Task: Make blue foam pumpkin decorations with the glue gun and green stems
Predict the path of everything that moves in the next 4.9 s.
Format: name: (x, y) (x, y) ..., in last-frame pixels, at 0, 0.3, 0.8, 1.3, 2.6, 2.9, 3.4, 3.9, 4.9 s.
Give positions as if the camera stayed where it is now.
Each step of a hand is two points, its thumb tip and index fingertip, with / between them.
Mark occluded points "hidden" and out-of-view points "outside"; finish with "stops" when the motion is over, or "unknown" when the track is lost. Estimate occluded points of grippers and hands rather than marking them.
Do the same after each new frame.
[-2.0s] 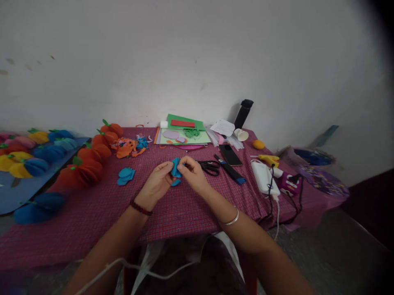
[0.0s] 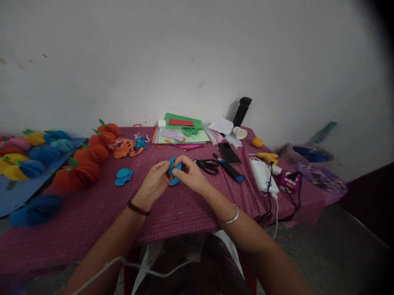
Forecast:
rounded blue foam piece: (176, 167) (176, 167) (176, 168) (174, 162) (188, 157) (188, 160) (186, 162) (183, 165) (175, 171)
rounded blue foam piece: (172, 166) (173, 167) (173, 168) (171, 163) (164, 153) (128, 160) (135, 165) (124, 170) (124, 170)
left hand: (172, 163)/(171, 167) (173, 164)/(172, 168) (173, 164)/(172, 170) (171, 162)/(171, 168) (167, 152)/(164, 151) (137, 152)/(132, 156) (138, 159)/(139, 158) (159, 169)/(163, 162) (173, 171)/(171, 173)
right hand: (171, 171)/(175, 169) (172, 170)/(176, 168) (174, 164)/(178, 169) (176, 166)/(179, 160) (188, 158)/(190, 160) (188, 161)/(189, 163) (187, 162)/(188, 164) (185, 165)/(185, 167) (176, 177)/(180, 178)

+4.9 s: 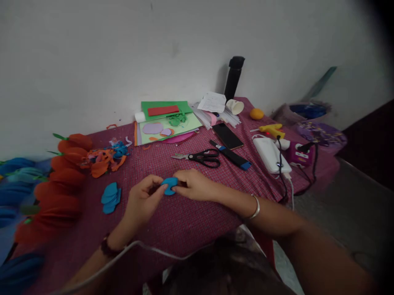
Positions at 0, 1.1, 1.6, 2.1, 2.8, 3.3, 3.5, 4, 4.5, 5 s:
rounded blue foam piece: (169, 193) (169, 193) (171, 189) (172, 188) (169, 181) stops
rounded blue foam piece: (169, 184) (139, 218) (135, 220) stops
left hand: (167, 186)/(165, 188) (142, 205)/(141, 196) (168, 188)/(172, 187) unknown
right hand: (173, 189)/(178, 190) (180, 178)/(176, 181) (186, 183)/(183, 188) (178, 187)/(179, 186) (175, 183)/(178, 188) (177, 183)/(177, 180) (177, 182)/(176, 181) (175, 182)/(174, 177) (174, 191)/(172, 175) (174, 193)/(171, 176)

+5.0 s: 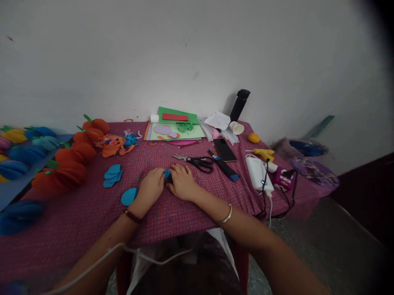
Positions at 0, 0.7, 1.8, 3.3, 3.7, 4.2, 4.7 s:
rounded blue foam piece: (167, 175) (167, 170) (170, 178) (169, 175) (171, 171) (168, 166) (165, 169)
right hand: (167, 184)/(168, 170) (169, 172)/(170, 170) (172, 177)/(170, 178) (173, 177)/(172, 176) (170, 174)/(170, 175) stops

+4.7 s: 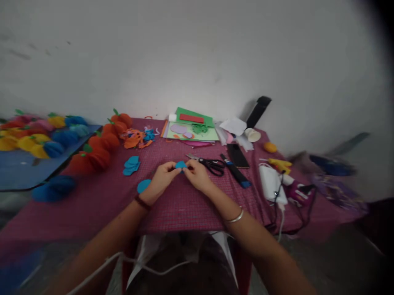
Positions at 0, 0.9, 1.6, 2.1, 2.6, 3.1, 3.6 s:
rounded blue foam piece: (180, 165) (182, 165) (184, 171) (181, 176) stops
left hand: (183, 170)/(181, 171) (182, 168)/(181, 169) (184, 170)/(181, 174) (179, 175)/(177, 179) (178, 172)/(176, 162) (147, 192)/(149, 192) (41, 200)/(38, 194)

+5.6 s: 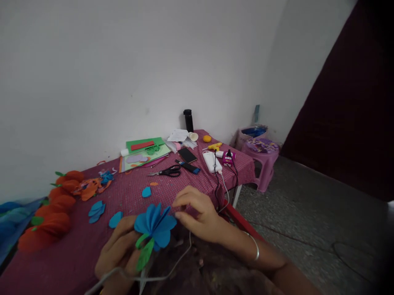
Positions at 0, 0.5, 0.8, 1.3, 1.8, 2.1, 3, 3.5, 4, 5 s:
blue foam pumpkin with green stem: (154, 227) (156, 227) (160, 226) (170, 214) (177, 219) (175, 225) (167, 243) (171, 252) (173, 257) (166, 232)
left hand: (146, 240)/(151, 235) (149, 234)/(153, 233) (149, 234)/(157, 235) (136, 231)/(140, 231) (158, 233)/(160, 234) (158, 234)/(161, 237) (156, 248)/(164, 248) (160, 261)/(165, 251) (160, 260)/(170, 255) (157, 235)/(163, 233)
right hand: (176, 214)/(173, 213) (172, 218)/(172, 218) (165, 225)/(167, 226) (173, 202)/(179, 209) (180, 210)/(183, 214) (179, 215)/(181, 219) (173, 238)/(176, 240) (175, 245)/(178, 253) (174, 246)/(178, 254) (170, 220)/(174, 226)

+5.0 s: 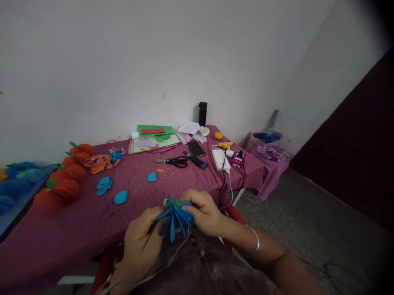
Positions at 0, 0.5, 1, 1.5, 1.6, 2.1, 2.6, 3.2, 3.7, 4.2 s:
blue foam pumpkin with green stem: (174, 218) (175, 214) (176, 207) (174, 215) (175, 216) (170, 220) (170, 220) (171, 222) (172, 217) (176, 208)
left hand: (164, 218)/(170, 218) (167, 213)/(169, 220) (148, 231)/(146, 217) (166, 217)/(169, 224) (166, 218)/(170, 224) (161, 212)/(165, 222) (163, 212)/(164, 227) unknown
right hand: (180, 207)/(181, 214) (178, 206)/(181, 210) (182, 199)/(184, 203) (184, 206)/(180, 213) (184, 206)/(179, 213) (187, 204)/(179, 206) (179, 219)/(181, 222) (174, 218)/(181, 225) (177, 211)/(188, 217) (182, 202)/(191, 210)

